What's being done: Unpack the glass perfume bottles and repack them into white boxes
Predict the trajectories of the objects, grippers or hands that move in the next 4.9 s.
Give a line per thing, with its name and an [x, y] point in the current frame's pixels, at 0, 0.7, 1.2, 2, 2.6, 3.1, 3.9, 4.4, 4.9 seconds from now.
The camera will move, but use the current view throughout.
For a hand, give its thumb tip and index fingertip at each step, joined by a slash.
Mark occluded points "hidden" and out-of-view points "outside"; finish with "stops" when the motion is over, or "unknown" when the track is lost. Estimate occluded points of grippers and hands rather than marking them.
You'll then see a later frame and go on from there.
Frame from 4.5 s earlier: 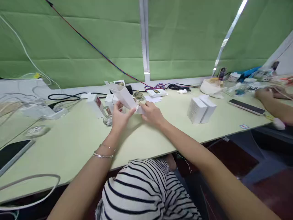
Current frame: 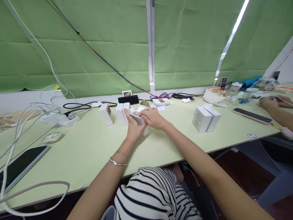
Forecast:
white perfume box: [141, 121] [145, 120] [151, 121] [151, 121] [151, 120] [152, 121] [132, 111] [122, 112] [122, 112]
left hand: [148, 120]/[126, 107] [150, 121]/[135, 108] [147, 119]/[145, 113] [145, 117]/[140, 111] [141, 114]/[139, 112] [145, 117]/[145, 114] [128, 117]/[127, 114] [126, 118]/[125, 115] [129, 118]/[129, 116]
right hand: [142, 116]/[138, 119] [148, 115]/[155, 110] [158, 108]/[157, 110] [156, 108]/[152, 106] [156, 111]/[152, 112] [155, 113]/[153, 114] [132, 120]/[137, 117] [128, 118]/[129, 116] [156, 110]/[157, 107]

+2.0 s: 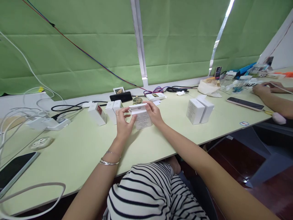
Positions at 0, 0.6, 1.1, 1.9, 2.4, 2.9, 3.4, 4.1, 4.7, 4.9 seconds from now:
white perfume box: [141, 118] [142, 118] [143, 118] [123, 109] [113, 111] stops
white perfume box with gold picture: [156, 96] [156, 96] [156, 96] [156, 96] [156, 96] [156, 96] [156, 98] [153, 113] [142, 119] [143, 119]
left hand: [136, 115]/[130, 108] [131, 112]/[130, 110] [136, 114]/[135, 112] [118, 116]/[116, 113] [117, 117]/[115, 114] [119, 117]/[119, 114] [124, 117]/[124, 114] [137, 118]/[133, 111] [142, 127]/[134, 114] [141, 126]/[135, 115]
right hand: [145, 104]/[143, 103] [146, 107]/[143, 108] [145, 109]/[144, 110] [124, 118]/[129, 115] [120, 116]/[121, 115] [149, 106]/[150, 103] [149, 104]/[148, 99] [157, 101]/[154, 100] [153, 107]/[150, 112] [155, 107]/[152, 107]

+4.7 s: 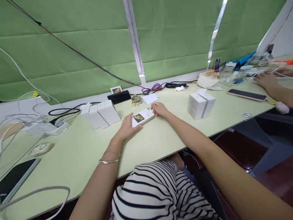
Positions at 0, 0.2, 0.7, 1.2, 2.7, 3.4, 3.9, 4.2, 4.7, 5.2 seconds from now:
white perfume box with gold picture: [142, 117] [143, 117] [142, 119] [140, 120] [141, 121] [143, 120] [147, 123] [149, 122] [158, 94] [156, 98]
white cardboard insert: [150, 98] [150, 98] [150, 98] [150, 98] [150, 98] [151, 102] [143, 110] [143, 110] [145, 114] [143, 119]
left hand: [143, 126]/[134, 113] [142, 125]/[134, 114] [138, 128]/[135, 115] [140, 125]/[133, 115] [141, 126]/[135, 116] [143, 126]/[136, 115] [147, 130]/[143, 115] [142, 122]/[138, 113] [143, 122]/[140, 115] [136, 118]/[136, 121]
right hand: [152, 104]/[150, 110] [155, 104]/[151, 105] [155, 114]/[148, 112] [150, 122]/[147, 116] [153, 111]/[150, 109] [148, 108]/[148, 107] [141, 129]/[137, 115] [153, 131]/[143, 115] [160, 104]/[162, 87] [159, 106]/[154, 91]

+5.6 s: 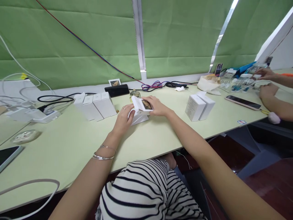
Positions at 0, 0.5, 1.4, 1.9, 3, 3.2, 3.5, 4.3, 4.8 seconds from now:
white perfume box with gold picture: [143, 106] [140, 109] [148, 104] [152, 110] [151, 110] [151, 109] [150, 110] stops
white cardboard insert: [140, 119] [134, 116] [138, 115] [140, 116] [137, 113] [136, 113] [135, 114] [133, 111] [132, 110]
left hand: [134, 110]/[137, 106] [144, 118]/[140, 106] [142, 124]/[129, 104] [138, 125]/[130, 109] [138, 122]/[130, 107] [137, 122]/[129, 108] [136, 124]/[129, 109] [128, 112]/[126, 104] [125, 110]/[124, 103]
right hand: [149, 113]/[141, 99] [141, 118]/[135, 99] [153, 110]/[148, 102] [158, 113]/[151, 108] [158, 113]/[150, 107] [157, 113]/[149, 107] [156, 114]/[148, 107] [155, 115]/[146, 107] [155, 114]/[146, 106]

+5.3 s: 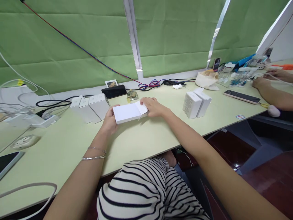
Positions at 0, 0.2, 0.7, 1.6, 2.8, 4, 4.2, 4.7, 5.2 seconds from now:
white perfume box with gold picture: [143, 109] [143, 108] [156, 106] [162, 104] [148, 110] [159, 110] stops
white cardboard insert: [126, 113] [126, 113] [132, 118] [133, 118] [133, 116] stops
left hand: [123, 111]/[119, 106] [123, 112]/[119, 107] [126, 114]/[124, 111] [134, 128]/[128, 110] [133, 126]/[128, 109] stops
right hand: [150, 113]/[141, 106] [151, 113]/[142, 106] [158, 107]/[153, 101] [146, 114]/[138, 110] [154, 117]/[143, 105] [144, 116]/[136, 107] [145, 116]/[138, 109] [143, 113]/[139, 106] [147, 109]/[143, 101]

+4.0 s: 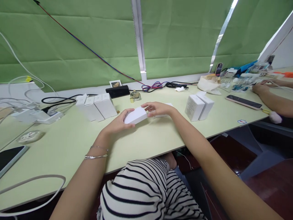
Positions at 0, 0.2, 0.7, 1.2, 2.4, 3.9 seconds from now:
white perfume box with gold picture: [164, 110] [164, 110] [164, 110] [164, 110] [151, 115] [131, 113]
white cardboard insert: [136, 116] [136, 115] [136, 114] [136, 115] [135, 121] [129, 107]
left hand: [136, 125]/[134, 110] [136, 125]/[134, 110] [136, 124]/[134, 109] [136, 124]/[134, 110] [136, 128]/[135, 112] [131, 111]/[123, 105]
right hand: [148, 117]/[141, 108] [148, 116]/[142, 109] [147, 113]/[143, 106] [150, 110]/[147, 102] [150, 125]/[143, 110] [136, 113]/[133, 106]

